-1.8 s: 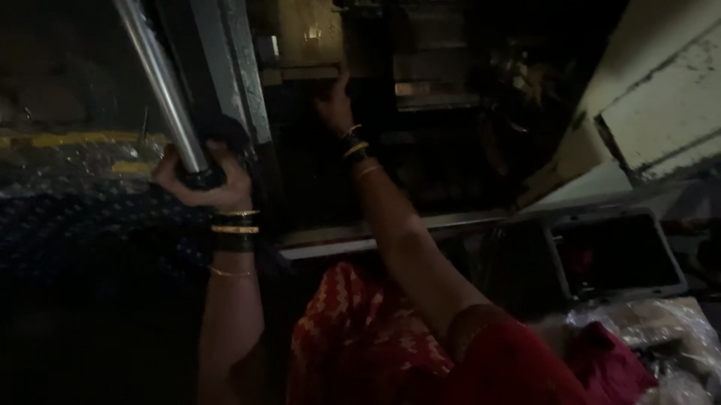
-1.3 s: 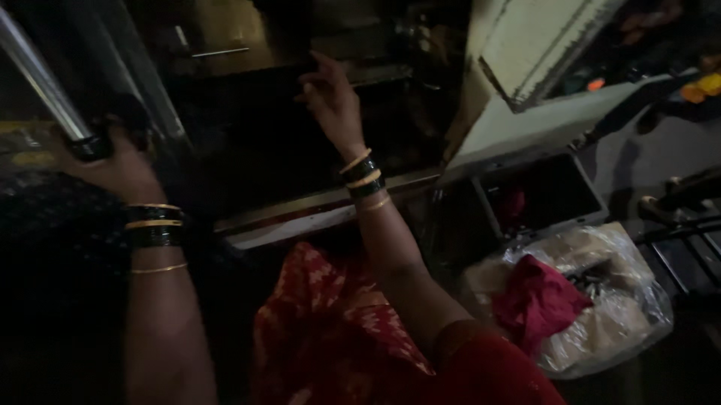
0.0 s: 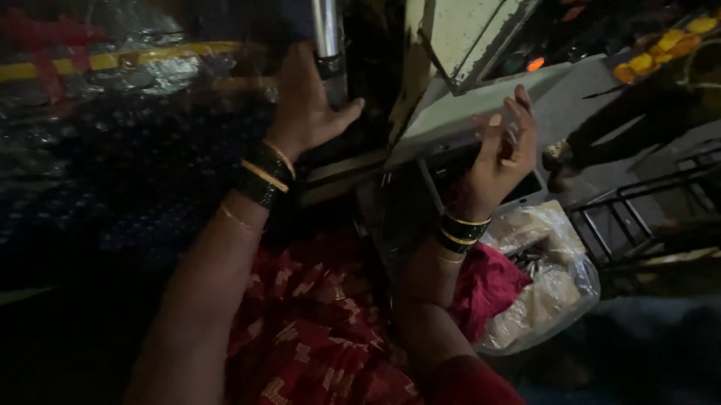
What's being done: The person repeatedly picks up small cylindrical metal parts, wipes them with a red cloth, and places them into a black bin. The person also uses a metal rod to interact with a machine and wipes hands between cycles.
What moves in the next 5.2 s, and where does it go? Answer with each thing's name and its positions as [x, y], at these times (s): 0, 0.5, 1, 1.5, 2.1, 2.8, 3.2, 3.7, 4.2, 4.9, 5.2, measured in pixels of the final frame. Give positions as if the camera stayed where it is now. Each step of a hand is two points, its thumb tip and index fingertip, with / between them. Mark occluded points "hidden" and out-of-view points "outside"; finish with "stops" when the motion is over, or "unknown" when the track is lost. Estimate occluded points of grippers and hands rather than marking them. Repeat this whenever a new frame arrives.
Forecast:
sliding machine door with steel handle: [180, 73] [275, 38] [281, 13] outside stops
red wiping cloth: [487, 287] [487, 287] [487, 287] [487, 287] [483, 257] [510, 222] [368, 224] [403, 221] [434, 224] [384, 203] [442, 186]
left hand: [359, 101]/[330, 49] [431, 89]/[413, 25] [438, 91]/[421, 9] [409, 213]/[414, 167] [397, 278]/[407, 254] [388, 247]/[395, 224] [366, 229]/[386, 210] [379, 235]/[376, 211] [367, 209]/[372, 201] [326, 198]/[324, 184] [366, 226]/[341, 174]
right hand: [498, 116]/[504, 100] [485, 107]/[495, 93] [504, 89]/[509, 75] [507, 111]/[514, 98] [489, 248]/[514, 239] [537, 227]/[546, 217] [365, 227]/[383, 211] [453, 223]/[452, 212] [502, 227]/[509, 223] [450, 206]/[454, 188] [462, 210]/[455, 179]

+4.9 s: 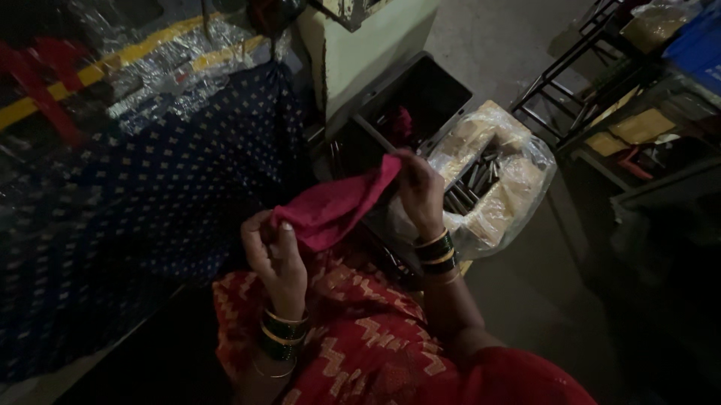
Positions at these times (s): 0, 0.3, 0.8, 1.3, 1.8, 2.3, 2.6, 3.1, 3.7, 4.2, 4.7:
red wiping cloth: [335, 207] [372, 177] [287, 218] [302, 236] [308, 232] [334, 225] [336, 225] [331, 246] [276, 252] [257, 257] [282, 250]
left hand: [284, 223]/[276, 212] [332, 229]/[287, 195] [258, 240]/[281, 232] [296, 250]/[266, 222] [301, 246]/[274, 222] [326, 256]/[308, 232] [331, 255]/[319, 229] [311, 261]/[301, 236] [252, 276]/[229, 253] [260, 267]/[231, 240] [272, 258]/[256, 240]
right hand: [399, 169]/[394, 152] [405, 177]/[388, 150] [311, 244]/[284, 242] [294, 289]/[287, 275] [299, 274]/[290, 261] [309, 244]/[304, 235] [291, 255]/[285, 259] [289, 244]/[279, 249] [268, 257]/[233, 218] [266, 288]/[260, 287] [285, 284]/[270, 267]

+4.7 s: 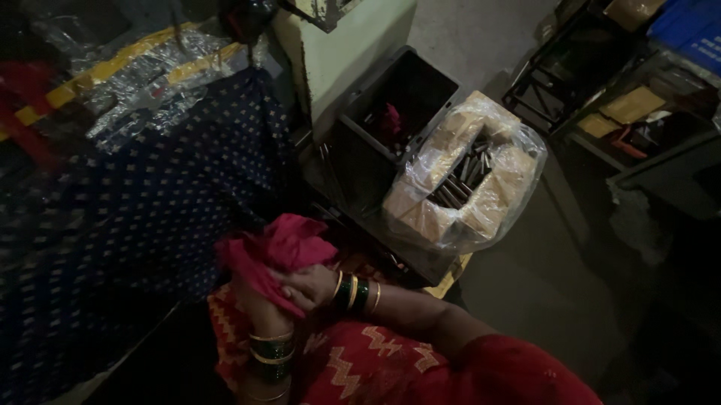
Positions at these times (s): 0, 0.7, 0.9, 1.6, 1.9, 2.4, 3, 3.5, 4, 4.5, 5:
red wiping cloth: [276, 254] [281, 226] [297, 237] [305, 234] [296, 235] [279, 243] [304, 229] [274, 231] [257, 309] [282, 279] [271, 276]
left hand: [268, 263]/[249, 246] [285, 253]/[294, 226] [307, 263]/[309, 240] [332, 258]/[342, 242] [327, 257]/[328, 245] [295, 262]/[279, 244] [324, 258]/[320, 235] [305, 264]/[296, 242] [299, 306]/[296, 285] [293, 291]/[298, 289] [291, 298]/[294, 290]
right hand: [284, 289]/[266, 273] [284, 261]/[276, 226] [305, 230]/[299, 228] [336, 208]/[332, 188] [335, 189]/[310, 208] [300, 267]/[285, 240] [334, 191]/[315, 204] [301, 233]/[282, 229] [273, 328]/[258, 302] [276, 284]/[282, 294] [284, 285]/[279, 268]

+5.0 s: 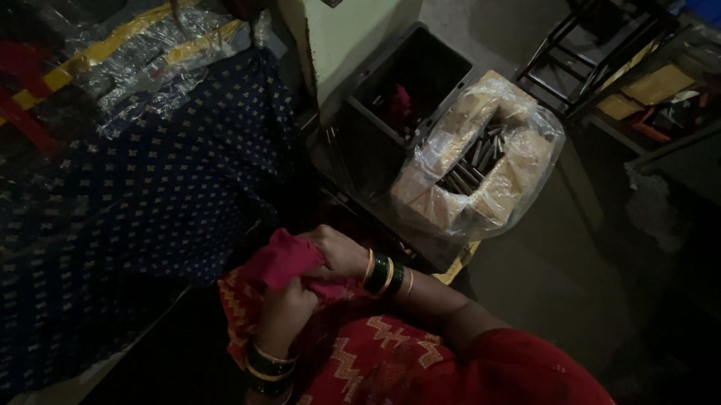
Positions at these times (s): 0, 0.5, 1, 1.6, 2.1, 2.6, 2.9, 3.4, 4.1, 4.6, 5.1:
red wiping cloth: [284, 263] [309, 263] [296, 218] [281, 250] [292, 235] [294, 256] [305, 263] [296, 249] [385, 224] [505, 204] [495, 208]
left hand: [303, 284]/[306, 276] [310, 281]/[314, 272] [316, 254]/[283, 220] [292, 265]/[270, 241] [314, 250]/[277, 227] [291, 249]/[264, 227] [306, 250]/[275, 232] [249, 249]/[266, 232] [351, 262]/[384, 242] [374, 270]/[391, 269] [371, 274]/[386, 275]
right hand: [297, 272]/[291, 256] [310, 253]/[308, 246] [309, 263]/[294, 258] [301, 277]/[289, 303] [315, 227]/[289, 234] [305, 255]/[288, 249] [302, 277]/[293, 256] [310, 246]/[318, 234] [403, 200]/[384, 203] [520, 176]/[544, 164] [499, 193]/[515, 183]

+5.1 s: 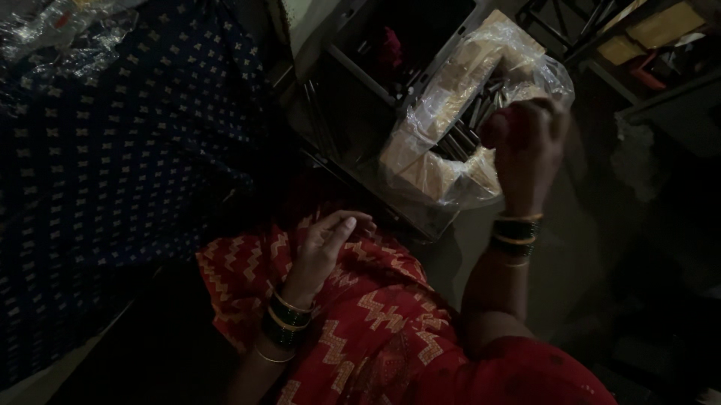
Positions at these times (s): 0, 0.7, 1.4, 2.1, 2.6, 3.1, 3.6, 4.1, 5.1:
red wiping cloth: [509, 127] [469, 130] stops
small metal tube: hidden hidden hidden hidden [311, 48] [275, 100] [254, 142] [246, 151] [199, 155]
left hand: [352, 220]/[370, 220] [360, 210]/[373, 205] [342, 193]/[353, 186] [328, 171]/[339, 164] [269, 107]/[268, 87] [251, 129]/[220, 89] [252, 153]/[231, 133] [246, 161]/[224, 138] [197, 165]/[168, 146]
right hand: [498, 121]/[517, 108] [392, 136]/[391, 127] [373, 136]/[373, 134] [359, 111]/[358, 108] [302, 67]/[304, 44] [293, 106]/[299, 79] [264, 138]/[248, 115] [239, 146]/[213, 130] [196, 166]/[150, 145]

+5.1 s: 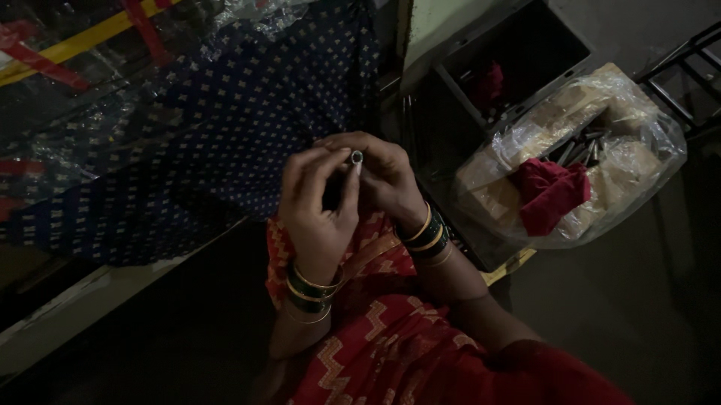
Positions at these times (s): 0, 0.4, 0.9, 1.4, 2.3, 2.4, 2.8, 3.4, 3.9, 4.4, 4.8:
small metal tube: [357, 158] [380, 144] [440, 125] [448, 118] hidden hidden hidden hidden hidden hidden hidden
small metal tube: hidden hidden hidden hidden hidden hidden hidden [419, 134] [396, 157] [394, 159] [404, 160]
left hand: [354, 164]/[344, 147] [376, 167]/[357, 129] [413, 189]/[412, 167] [418, 194]/[421, 174] [425, 207]/[428, 187] [426, 208]/[431, 186] [431, 219]/[437, 195] [407, 179]/[406, 146] [409, 186]/[394, 133] [401, 181]/[391, 138] [407, 172]/[403, 145]
right hand: [349, 165]/[332, 144] [371, 153]/[367, 136] [445, 131]/[447, 119] [439, 127]/[443, 114] [458, 132]/[463, 121] [455, 132]/[456, 124] [454, 133]/[454, 127] [408, 140]/[409, 117] [394, 168]/[391, 136] [386, 162]/[388, 138] [401, 156]/[396, 137]

